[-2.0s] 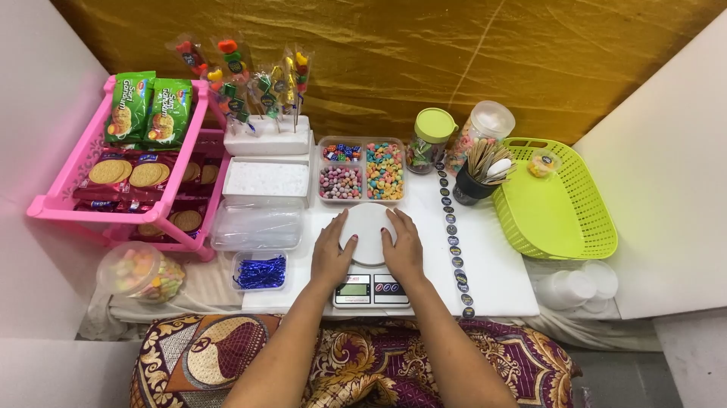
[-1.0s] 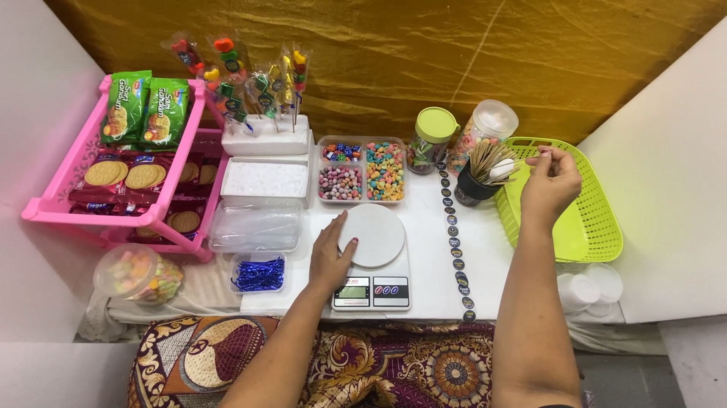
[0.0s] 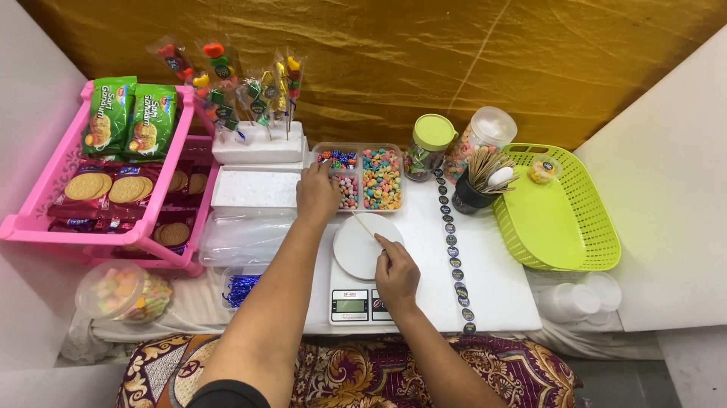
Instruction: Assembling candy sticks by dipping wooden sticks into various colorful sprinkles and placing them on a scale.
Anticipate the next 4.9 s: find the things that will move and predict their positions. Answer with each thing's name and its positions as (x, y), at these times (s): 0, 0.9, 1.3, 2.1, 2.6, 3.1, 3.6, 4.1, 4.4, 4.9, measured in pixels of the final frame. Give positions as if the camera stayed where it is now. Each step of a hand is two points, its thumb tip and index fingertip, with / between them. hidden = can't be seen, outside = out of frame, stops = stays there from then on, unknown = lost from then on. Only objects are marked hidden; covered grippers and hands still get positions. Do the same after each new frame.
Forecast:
green cube candy: hidden (334, 162) (344, 206) (341, 213) (342, 213) (345, 216) (347, 217) (349, 218) (353, 220) (358, 223)
left hand: (333, 182)/(330, 165) (339, 173)/(342, 164) (340, 210)/(340, 201) (337, 218)/(336, 208) (339, 217)/(334, 209) (343, 219)/(341, 213) (344, 221)/(340, 214) (347, 222)/(335, 218) (350, 223)/(338, 220) (355, 227)/(343, 226)

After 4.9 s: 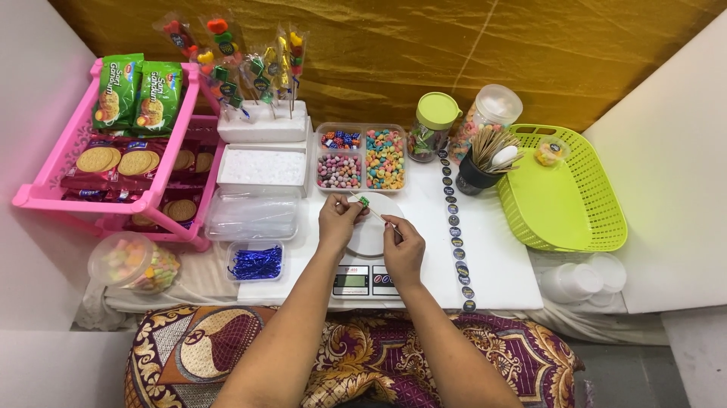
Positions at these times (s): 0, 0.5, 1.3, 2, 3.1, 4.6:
green cube candy: (363, 202) (366, 204) (366, 204) (348, 194) (353, 196) (364, 203)
left hand: (360, 206)/(348, 204) (362, 208)/(350, 205) (364, 207)/(353, 204) (346, 198)/(334, 197) (352, 200)/(339, 201) (362, 206)/(351, 206)

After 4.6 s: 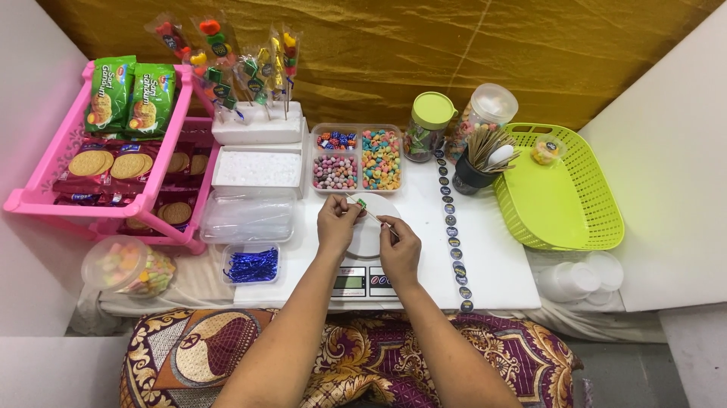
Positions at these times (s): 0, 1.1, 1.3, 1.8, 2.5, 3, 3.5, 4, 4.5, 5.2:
blue cube candy: hidden hidden hidden hidden hidden hidden (348, 142) (335, 185) (340, 196) (341, 199)
left hand: (358, 207)/(347, 207) (351, 203)/(346, 202) (348, 202)/(344, 202) (333, 191)/(327, 181) (348, 151)/(345, 140) (352, 143)/(346, 133) (349, 148)/(347, 140) (334, 188)/(326, 181) (338, 199)/(328, 193) (340, 200)/(328, 194)

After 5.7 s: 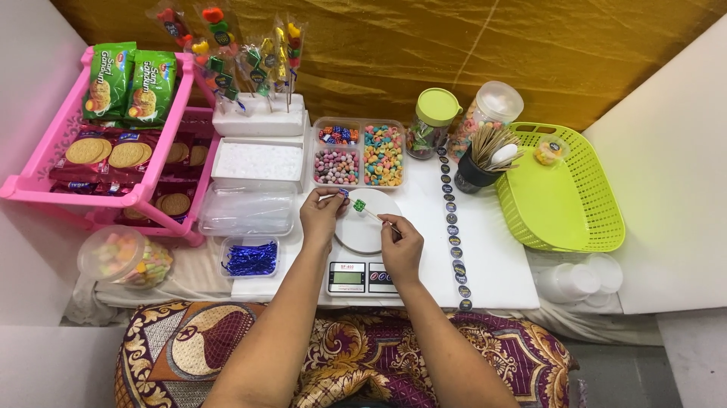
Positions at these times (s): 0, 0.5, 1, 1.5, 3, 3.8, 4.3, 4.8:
left hand: (343, 195)/(337, 190) (344, 195)/(340, 191) (347, 196)/(342, 191) (347, 198)/(343, 192) (367, 208)/(346, 185) (362, 204)/(345, 191) stops

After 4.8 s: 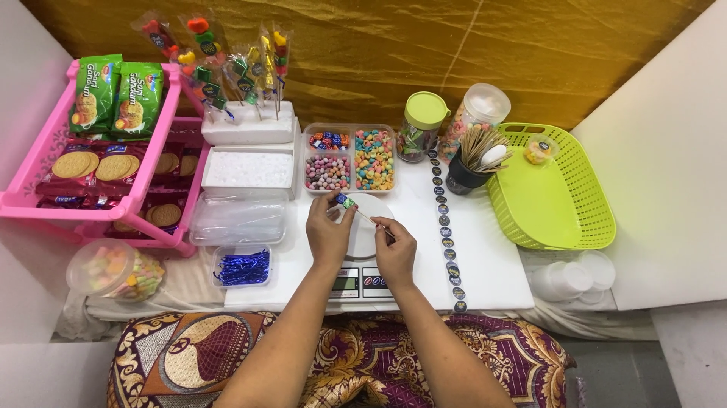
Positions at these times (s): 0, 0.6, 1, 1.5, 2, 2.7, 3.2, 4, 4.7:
left hand: (356, 208)/(340, 191) (356, 208)/(340, 192) (358, 206)/(341, 191) (359, 209)/(342, 194) (363, 209)/(338, 188) (363, 208)/(339, 189) (343, 200)/(330, 184) (336, 192)/(332, 182) (319, 157)/(320, 144)

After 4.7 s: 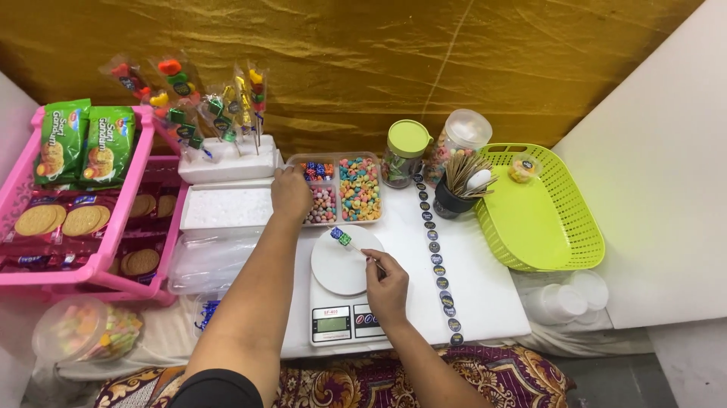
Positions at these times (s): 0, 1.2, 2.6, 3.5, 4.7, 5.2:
left hand: (302, 188)/(302, 173) (301, 174)/(304, 166) (315, 237)/(313, 230) (324, 238)/(319, 235) (301, 176)/(302, 172) (327, 177)/(324, 170)

